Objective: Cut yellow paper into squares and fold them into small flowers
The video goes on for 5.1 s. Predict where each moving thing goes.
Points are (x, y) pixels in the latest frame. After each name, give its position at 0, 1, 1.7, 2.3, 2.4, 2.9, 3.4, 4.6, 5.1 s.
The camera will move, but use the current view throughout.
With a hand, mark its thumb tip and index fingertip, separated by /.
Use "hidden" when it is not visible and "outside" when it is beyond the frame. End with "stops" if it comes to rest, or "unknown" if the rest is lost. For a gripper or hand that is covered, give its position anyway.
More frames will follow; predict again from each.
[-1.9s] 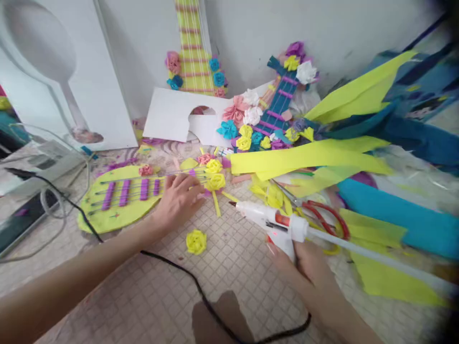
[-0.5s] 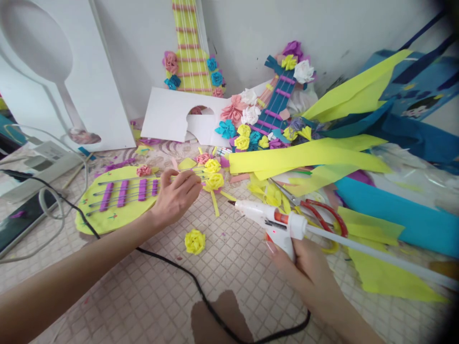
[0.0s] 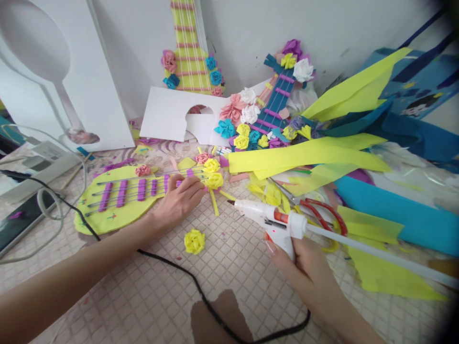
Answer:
white hot glue gun: (275, 221) (276, 221) (274, 221) (274, 222) (274, 222) (274, 221) (264, 216) (237, 228) (235, 228)
small yellow paper flower: (194, 242) (194, 242) (194, 242) (194, 242) (194, 242) (194, 242) (194, 242) (186, 210) (186, 211)
left hand: (199, 196)/(205, 195) (193, 189)/(200, 189) (195, 191)/(199, 191) (201, 192)/(205, 193) (202, 191)/(206, 193) (194, 191)/(202, 191) (190, 260)/(203, 233) (177, 203)/(188, 203) (177, 207)/(187, 208)
right hand: (271, 243)/(273, 251) (271, 245)/(274, 253) (268, 245)/(280, 261) (268, 246)/(281, 261) (268, 246)/(281, 261) (268, 245)/(279, 258) (260, 240)/(267, 252) (228, 254)/(233, 261) (227, 251)/(227, 251)

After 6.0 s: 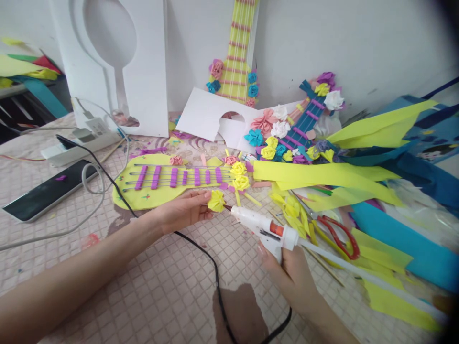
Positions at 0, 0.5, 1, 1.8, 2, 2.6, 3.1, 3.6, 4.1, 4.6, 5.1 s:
white hot glue gun: (268, 229) (268, 230) (277, 230) (286, 227) stops
small yellow paper flower: (217, 202) (218, 203) (219, 183) (226, 183) (227, 184) stops
left hand: (214, 195)/(220, 197) (216, 197)/(222, 201) (220, 190)/(223, 176) (228, 187)/(237, 172) (228, 188)/(238, 174) (228, 190)/(239, 178) (226, 191)/(234, 179) (229, 194)/(234, 179) (232, 190)/(234, 180) (232, 192)/(233, 181) (223, 192)/(231, 182)
right hand: (260, 250)/(255, 245) (261, 250)/(257, 248) (269, 249)/(273, 261) (278, 244)/(277, 253) (278, 243)/(275, 250) (278, 243)/(274, 245) (279, 243)/(276, 247) (278, 244)/(275, 245) (278, 244)/(275, 245) (277, 245)/(274, 244) (278, 246)/(276, 248)

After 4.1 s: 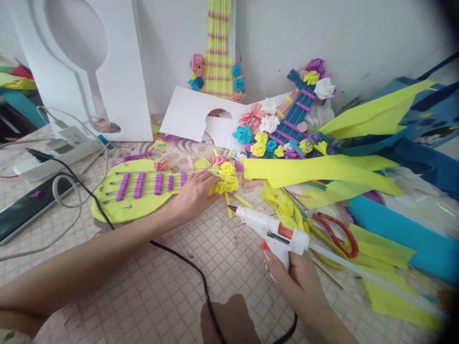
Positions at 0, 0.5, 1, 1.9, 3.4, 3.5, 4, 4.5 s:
yellow paper guitar with purple frets: (158, 185) (158, 185) (158, 185) (158, 185) (158, 185) (155, 184) (146, 186) (143, 182)
small yellow paper flower: (218, 187) (218, 187) (216, 189) (216, 186) (215, 187) (215, 187) (217, 177) (206, 150)
left hand: (220, 193)/(222, 183) (220, 196)/(221, 183) (211, 196)/(218, 185) (214, 193)/(220, 184) (181, 197)/(187, 175) (181, 197)/(188, 174) (180, 190)/(182, 162) (177, 174)/(172, 150)

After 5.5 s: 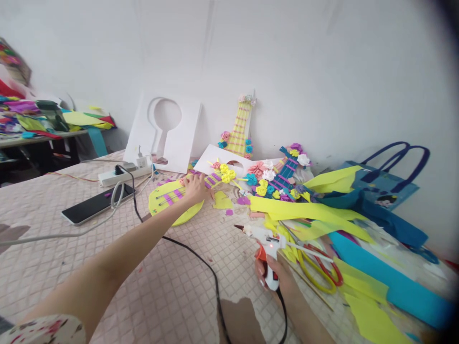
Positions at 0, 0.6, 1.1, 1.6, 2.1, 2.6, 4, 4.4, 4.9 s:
white hot glue gun: (267, 240) (266, 239) (265, 238) (265, 238) (265, 237) (250, 225) (258, 228) (264, 225) (249, 220)
yellow paper guitar with purple frets: (183, 193) (187, 184) (188, 177) stops
small yellow paper flower: (225, 177) (229, 168) (230, 160) (227, 165) stops
small yellow paper scrap: (222, 201) (222, 201) (222, 201) (222, 201) (222, 201) (222, 201) (221, 201) (238, 199) (234, 198)
left hand: (212, 189)/(205, 178) (211, 180)/(207, 166) (212, 172)/(208, 158) (211, 173)/(208, 160) (213, 215)/(215, 205) (201, 221)/(197, 227) (214, 217)/(216, 196) (233, 199)/(233, 195) (202, 208)/(201, 211)
right hand: (266, 254)/(261, 264) (266, 254)/(260, 267) (266, 254)/(259, 263) (266, 253)/(260, 263) (264, 248)/(258, 252) (247, 234)/(247, 241) (255, 234)/(254, 241) (258, 234)/(257, 243) (245, 229)/(245, 235)

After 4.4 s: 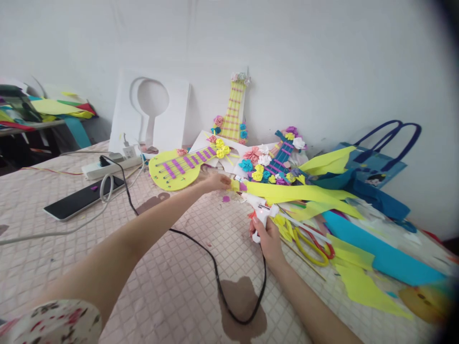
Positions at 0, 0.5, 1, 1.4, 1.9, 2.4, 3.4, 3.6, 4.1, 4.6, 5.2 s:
white hot glue gun: (260, 208) (245, 205) (220, 178) (220, 179) (217, 182) (219, 182) (219, 182) (219, 182) (219, 181) (226, 172) (225, 176)
left hand: (228, 186)/(228, 182) (197, 197)/(196, 199) (193, 201)/(191, 205) (192, 204)/(193, 207) (193, 204)/(193, 207) (207, 203)/(207, 205) (240, 237)/(231, 246) (225, 217)/(216, 227) (216, 258)/(214, 255) (205, 207)/(208, 210) (217, 212)/(218, 203)
right hand: (254, 218)/(254, 227) (241, 215)/(241, 220) (218, 186)/(219, 184) (219, 187)/(220, 187) (226, 189)/(226, 188) (248, 214)/(239, 222) (251, 219)/(233, 218) (253, 215)/(244, 213) (221, 197)/(224, 196) (230, 187)/(232, 184) (232, 191)/(229, 194)

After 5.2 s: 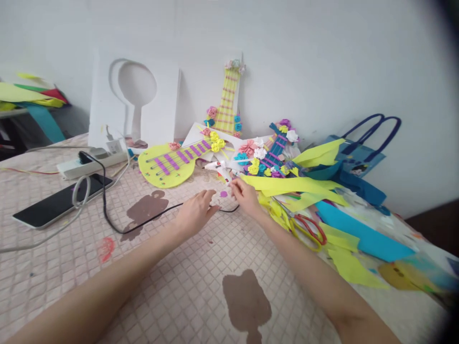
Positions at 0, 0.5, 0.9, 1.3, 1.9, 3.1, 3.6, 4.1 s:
long yellow paper strip: (288, 185) (288, 185) (288, 185) (288, 185) (288, 185) (288, 183) (299, 179) (253, 227)
left hand: (217, 208)/(218, 198) (231, 227)/(224, 237) (231, 231)/(228, 235) (230, 232)/(227, 236) (230, 234)/(227, 235) (230, 233)/(229, 237) (231, 234)/(228, 237) (231, 206)/(246, 228)
right hand: (232, 186)/(228, 189) (250, 223)/(240, 221) (281, 199)/(278, 207) (293, 203)/(291, 207) (337, 224)/(334, 224) (297, 185)/(289, 182) (328, 173)/(317, 166) (289, 223)/(273, 210)

